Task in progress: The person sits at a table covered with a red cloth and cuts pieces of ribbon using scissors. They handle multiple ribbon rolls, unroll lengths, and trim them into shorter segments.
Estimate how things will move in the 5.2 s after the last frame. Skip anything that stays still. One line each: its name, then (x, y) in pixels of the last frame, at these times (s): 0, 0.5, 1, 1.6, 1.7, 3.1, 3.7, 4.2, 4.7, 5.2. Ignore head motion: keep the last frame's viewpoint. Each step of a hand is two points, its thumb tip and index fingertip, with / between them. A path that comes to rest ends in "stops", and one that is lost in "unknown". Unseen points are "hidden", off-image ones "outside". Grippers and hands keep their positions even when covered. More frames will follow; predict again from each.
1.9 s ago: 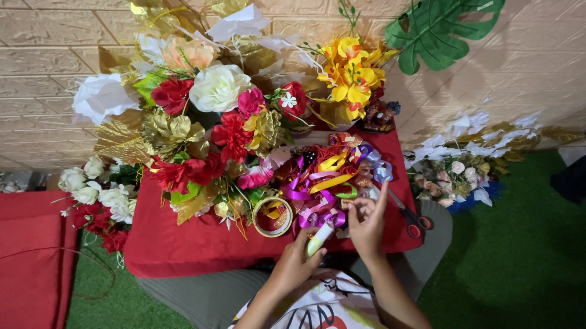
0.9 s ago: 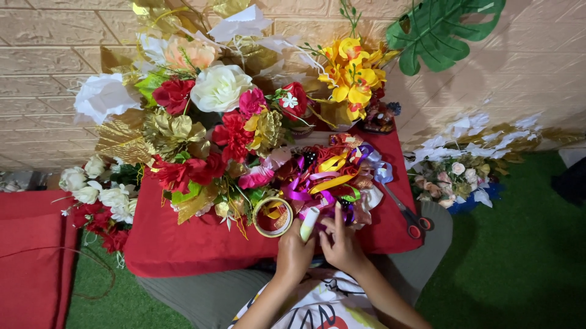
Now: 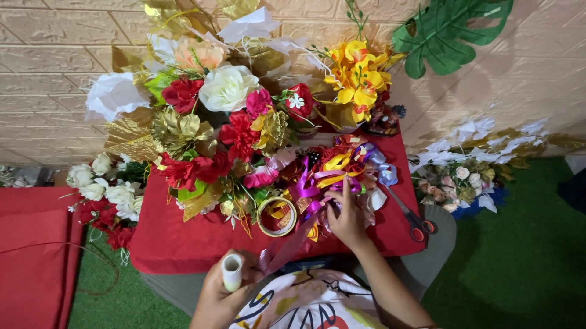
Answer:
white tube wrapped in green: (233, 278) (207, 299) (180, 323) (183, 284) (210, 271) (312, 249) (297, 217) (311, 220) (341, 210) (322, 242)
sheer pink ribbon: (288, 245) (251, 276) (212, 286) (242, 263) (254, 260) (334, 215) (330, 224) (355, 213) (376, 189) (453, 164)
small piece of cream tape: hidden hidden hidden hidden hidden (388, 166) (387, 151) (441, 121) (476, 111) outside
left hand: (261, 282)/(252, 271) (171, 294)/(175, 308) (171, 301)/(172, 299) (213, 284)/(200, 273) (236, 275)/(226, 261) (309, 254)/(312, 228) (323, 218)/(318, 204) (335, 235)/(333, 223) (364, 224)/(350, 195) (338, 259)/(338, 255)
right hand: (326, 205)/(349, 178) (331, 202)/(350, 176) (325, 212)/(339, 180) (333, 211)/(342, 190) (327, 223)/(336, 200) (350, 203)/(385, 173) (351, 200)/(386, 159) (389, 168)/(439, 128) (413, 163)/(470, 119) (553, 95)/outside

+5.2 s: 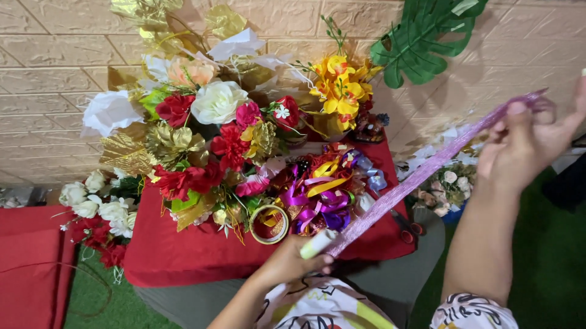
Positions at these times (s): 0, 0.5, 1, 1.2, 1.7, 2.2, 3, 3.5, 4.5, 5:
white tube wrapped in green: (314, 247) (235, 234) (264, 233) (252, 229) (304, 247) (298, 245) (285, 239) (228, 240) (245, 238) (250, 238)
sheer pink ribbon: (430, 165) (409, 170) (367, 189) (351, 204) (326, 223) (324, 221) (323, 227) (310, 225) (306, 233) (309, 233)
small piece of cream tape: (583, 72) (549, 84) (521, 93) (461, 115) (344, 192) (348, 194) (382, 183) (392, 171) hidden hidden
left hand: (330, 262)/(330, 259) (258, 243)/(258, 237) (284, 236)/(287, 231) (276, 225)/(277, 222) (335, 248)/(330, 226) (326, 244)/(322, 233) (310, 239)/(309, 233) (256, 232)/(254, 227) (268, 233)/(267, 230) (273, 233)/(271, 230)
right hand: (513, 99)/(584, 82) (563, 100)/(566, 119) (457, 126)/(517, 104) (413, 163)/(457, 125) (333, 241)/(348, 197) (332, 237)/(350, 200) (369, 217)/(378, 192) (396, 177)/(394, 175) (339, 159)/(340, 151) (342, 146)/(344, 150)

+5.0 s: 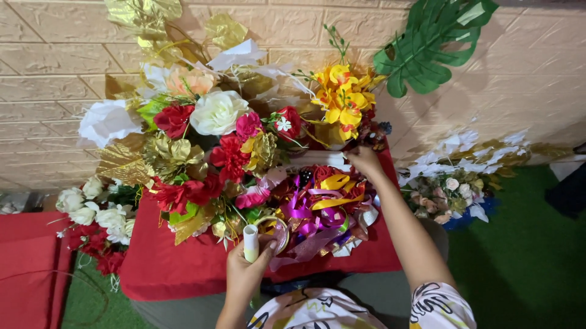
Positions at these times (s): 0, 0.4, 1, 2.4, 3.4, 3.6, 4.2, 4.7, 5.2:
white tube wrapped in green: (251, 249) (252, 249) (261, 251) (266, 248) (266, 247) (265, 247) (268, 248) (274, 247) (277, 250)
curly light blue ribbon: (383, 199) (383, 199) (383, 199) (383, 199) (391, 194) (370, 179) (319, 196) (328, 195) (328, 195)
left hand: (275, 245)/(273, 242) (275, 246)/(274, 242) (285, 247)/(284, 244) (287, 247)/(286, 246) (287, 245)/(285, 244) (286, 244)/(285, 243) (288, 244)/(287, 243) (296, 245)/(296, 245) (301, 248)/(301, 245)
right hand: (345, 154)/(347, 157) (340, 153)/(345, 160) (338, 152)/(346, 162) (365, 150)/(369, 156) (392, 196)/(380, 182) (355, 175)/(354, 164) (340, 201)/(334, 175) (411, 245)/(412, 240) (408, 245)/(411, 231)

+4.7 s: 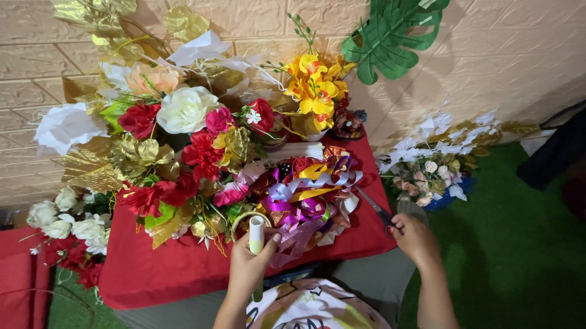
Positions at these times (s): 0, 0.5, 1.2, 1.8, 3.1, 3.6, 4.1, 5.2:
white tube wrapped in green: (256, 241) (259, 244) (259, 240) (265, 233) (276, 236) (276, 237) (278, 238) (281, 238)
red and black scissors: (383, 215) (383, 213) (390, 228) (343, 263) (331, 255) (331, 255) (332, 256) (327, 259)
left hand: (278, 237)/(278, 238) (283, 240)/(283, 237) (286, 235)/(284, 232) (291, 227)/(290, 226) (302, 231)/(302, 233) (301, 231)/(301, 237) (305, 232)/(291, 251) (307, 232)/(290, 254)
right hand: (393, 228)/(393, 223) (390, 228)/(392, 214) (388, 246)/(384, 235) (344, 296)/(333, 264) (328, 275)/(328, 269) (329, 275)/(328, 269) (329, 275)/(328, 269) (322, 283)/(317, 266)

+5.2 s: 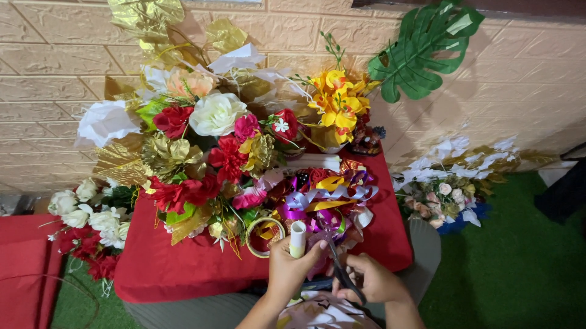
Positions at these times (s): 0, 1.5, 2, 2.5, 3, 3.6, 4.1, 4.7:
left hand: (324, 242)/(305, 261) (321, 242)/(299, 260) (322, 242)/(312, 254) (322, 242)/(304, 258) (322, 242)/(319, 245) (322, 242)/(306, 257) (324, 244)/(301, 260) (319, 242)/(313, 254)
right hand: (334, 294)/(330, 277) (337, 267)/(333, 277) (334, 282)/(335, 277) (337, 298)/(334, 279) (333, 294)/(335, 279) (336, 288)/(338, 281) (337, 301)/(338, 280) (340, 304)/(340, 281)

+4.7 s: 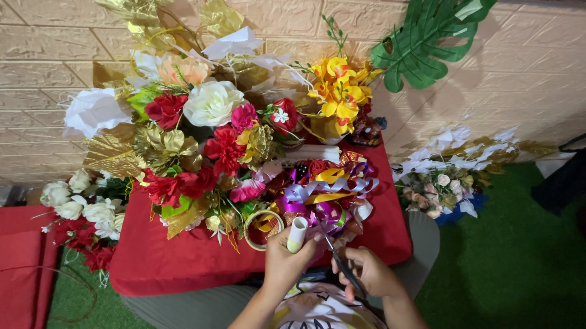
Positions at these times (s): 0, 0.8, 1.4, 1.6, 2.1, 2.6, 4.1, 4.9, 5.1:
white tube wrapped in green: (296, 239) (296, 239) (296, 238) (296, 238) (298, 224) (297, 219) (261, 243) (238, 267) (249, 253)
red and black scissors: (340, 262) (340, 262) (339, 261) (339, 260) (338, 250) (336, 245) (355, 212) (359, 214) (381, 189)
left hand: (318, 236)/(312, 249) (318, 238)/(311, 246) (319, 235)/(308, 247) (317, 234)/(311, 243) (318, 222)/(315, 226) (317, 217)/(314, 221) (286, 238)/(283, 235) (271, 261)/(267, 255) (278, 253)/(274, 246)
right hand: (339, 298)/(339, 275) (336, 296)/(337, 274) (333, 293)/(340, 275) (334, 293)/(339, 274) (334, 263)/(338, 266) (332, 267)/(336, 261) (346, 220)/(350, 209) (348, 214)/(354, 209) (357, 193)/(364, 188)

